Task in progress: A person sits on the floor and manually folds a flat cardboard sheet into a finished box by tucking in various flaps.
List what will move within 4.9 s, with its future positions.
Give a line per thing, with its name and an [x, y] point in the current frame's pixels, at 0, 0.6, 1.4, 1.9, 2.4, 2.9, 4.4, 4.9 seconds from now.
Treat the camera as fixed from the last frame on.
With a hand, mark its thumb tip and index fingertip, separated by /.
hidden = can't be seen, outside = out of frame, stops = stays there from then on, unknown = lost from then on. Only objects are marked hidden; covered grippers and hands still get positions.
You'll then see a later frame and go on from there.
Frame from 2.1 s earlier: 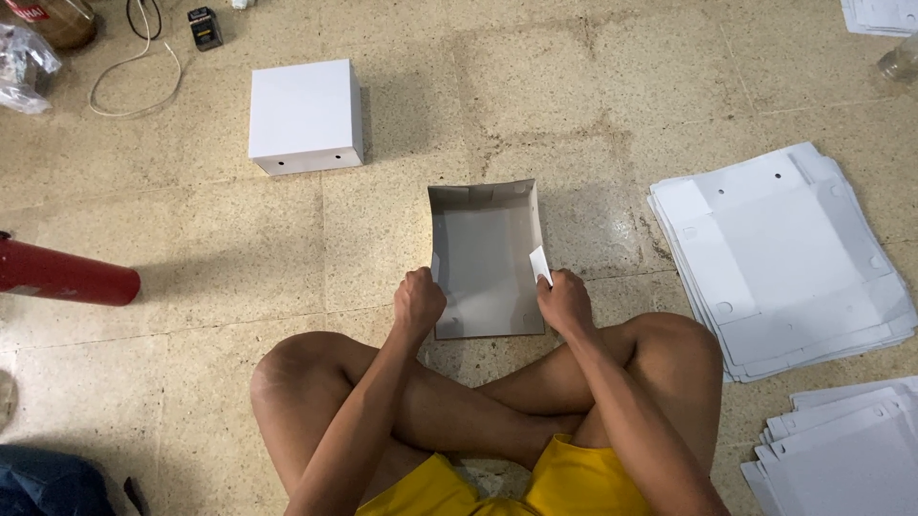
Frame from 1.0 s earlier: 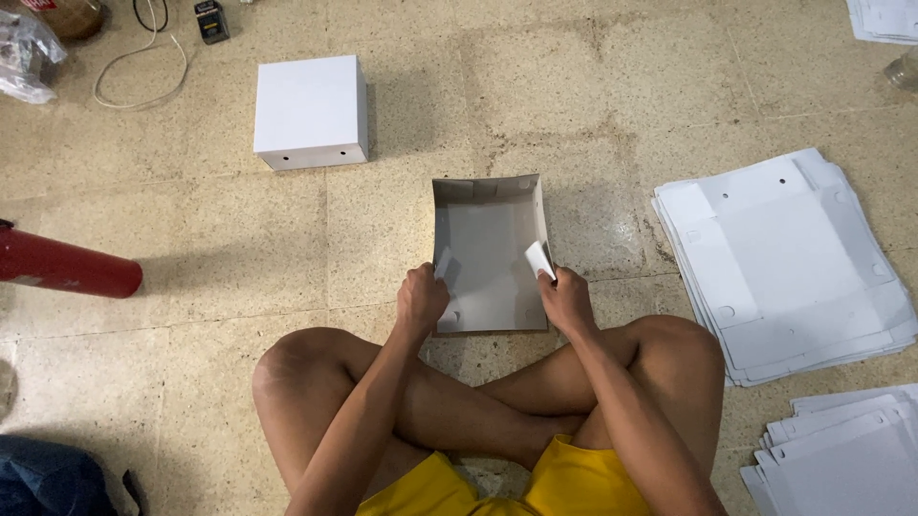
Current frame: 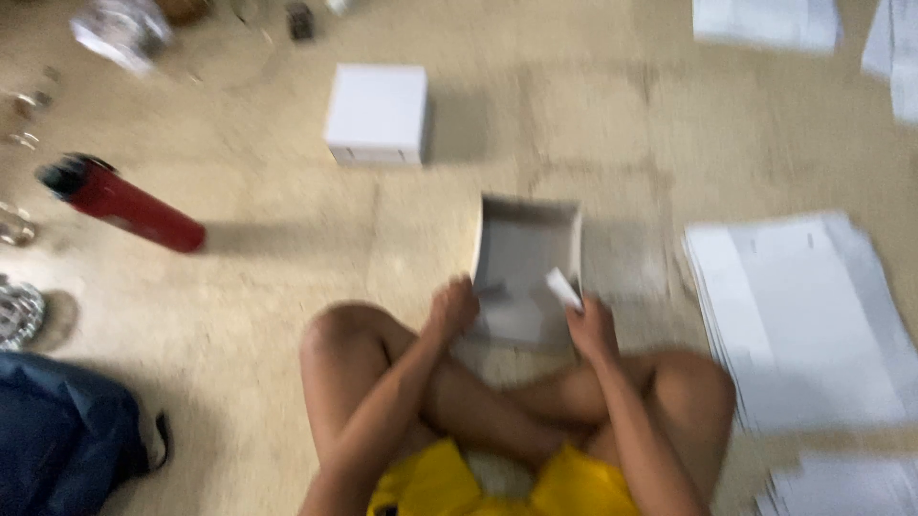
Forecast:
open white and grey cardboard box: [526, 271] [519, 279] [523, 275] [521, 277] [521, 278] [519, 276] [525, 251] [521, 263]
right hand: [570, 306]/[575, 318] [566, 308]/[571, 313] [569, 302]/[575, 314] [569, 305]/[573, 316] [571, 301]/[576, 314] [571, 302]/[575, 317] [556, 302]/[574, 277] [556, 303]/[563, 296]

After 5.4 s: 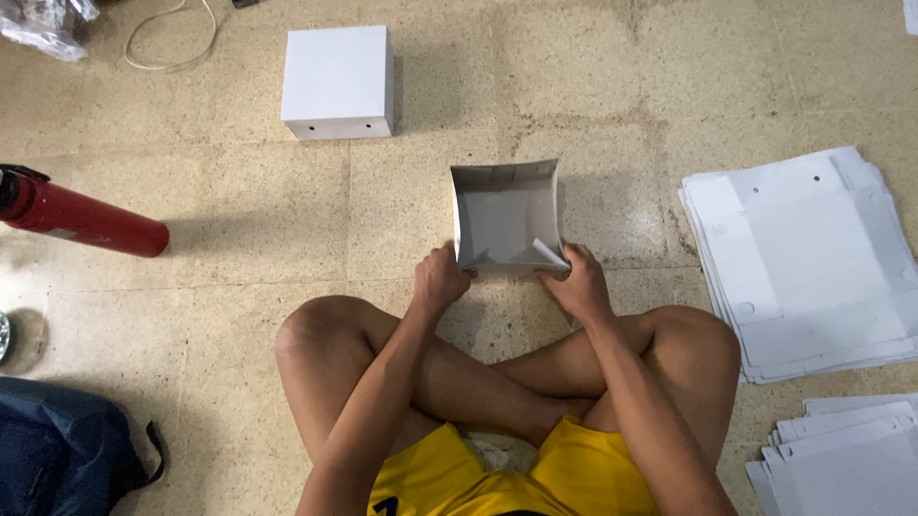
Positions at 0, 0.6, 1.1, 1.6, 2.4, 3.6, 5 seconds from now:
open white and grey cardboard box: [506, 219] [502, 229] [507, 215] [511, 208] [481, 243] [461, 227] [462, 229]
left hand: [473, 273]/[451, 251] [462, 271]/[456, 270] [466, 274]/[460, 248] [480, 277]/[479, 271] [505, 319]/[502, 317] [503, 289]/[503, 285] [496, 283]/[500, 284]
right hand: [537, 270]/[559, 247] [536, 269]/[554, 261] [540, 261]/[580, 239] [551, 257]/[605, 240] [518, 297]/[520, 300] [506, 280]/[505, 287] [509, 285]/[508, 286]

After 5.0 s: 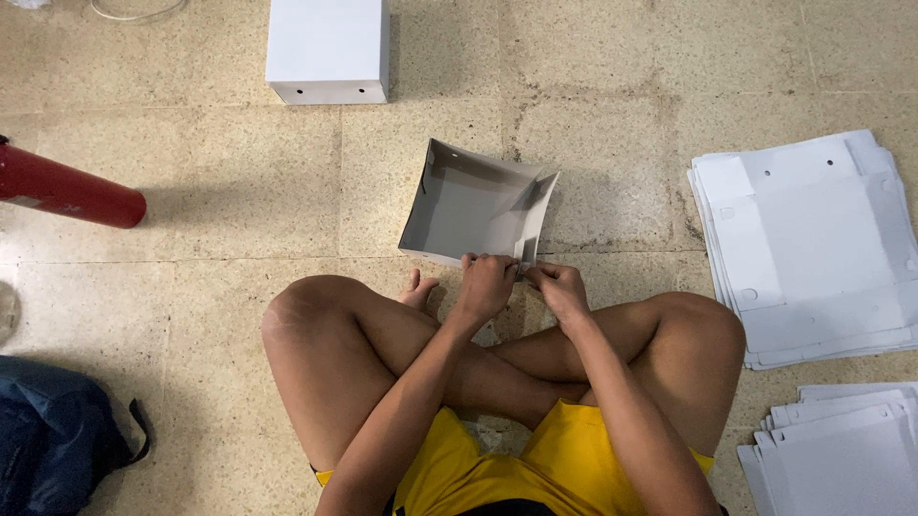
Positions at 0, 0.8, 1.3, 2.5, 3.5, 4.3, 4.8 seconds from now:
right hand: [524, 270]/[523, 269] [523, 272]/[522, 276] [529, 271]/[530, 290] [526, 275]/[524, 278] stops

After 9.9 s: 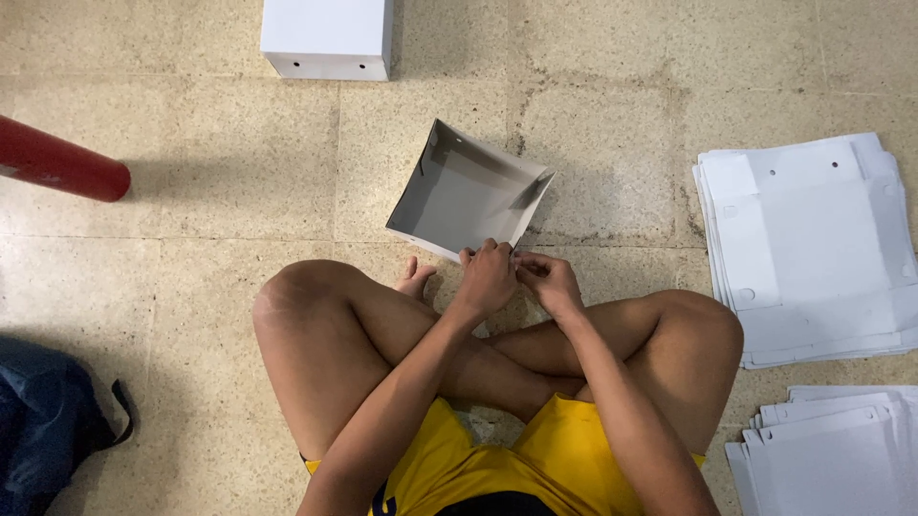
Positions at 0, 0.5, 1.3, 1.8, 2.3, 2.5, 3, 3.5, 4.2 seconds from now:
open white and grey cardboard box: [468, 195] [490, 188] [491, 208] [479, 208] [456, 199] [448, 195] [442, 203] stops
left hand: [510, 264]/[508, 259] [501, 274]/[496, 265] [493, 282]/[497, 235] [521, 267]/[526, 232] [523, 252]/[521, 243] [524, 221]/[529, 226] [511, 212]/[523, 207] stops
right hand: [512, 269]/[513, 262] [536, 264]/[583, 233] [542, 264]/[561, 241] [533, 263]/[550, 243] [525, 226]/[527, 227] [528, 213]/[526, 216] [522, 207]/[523, 214] [527, 210]/[525, 216] [530, 213]/[530, 213]

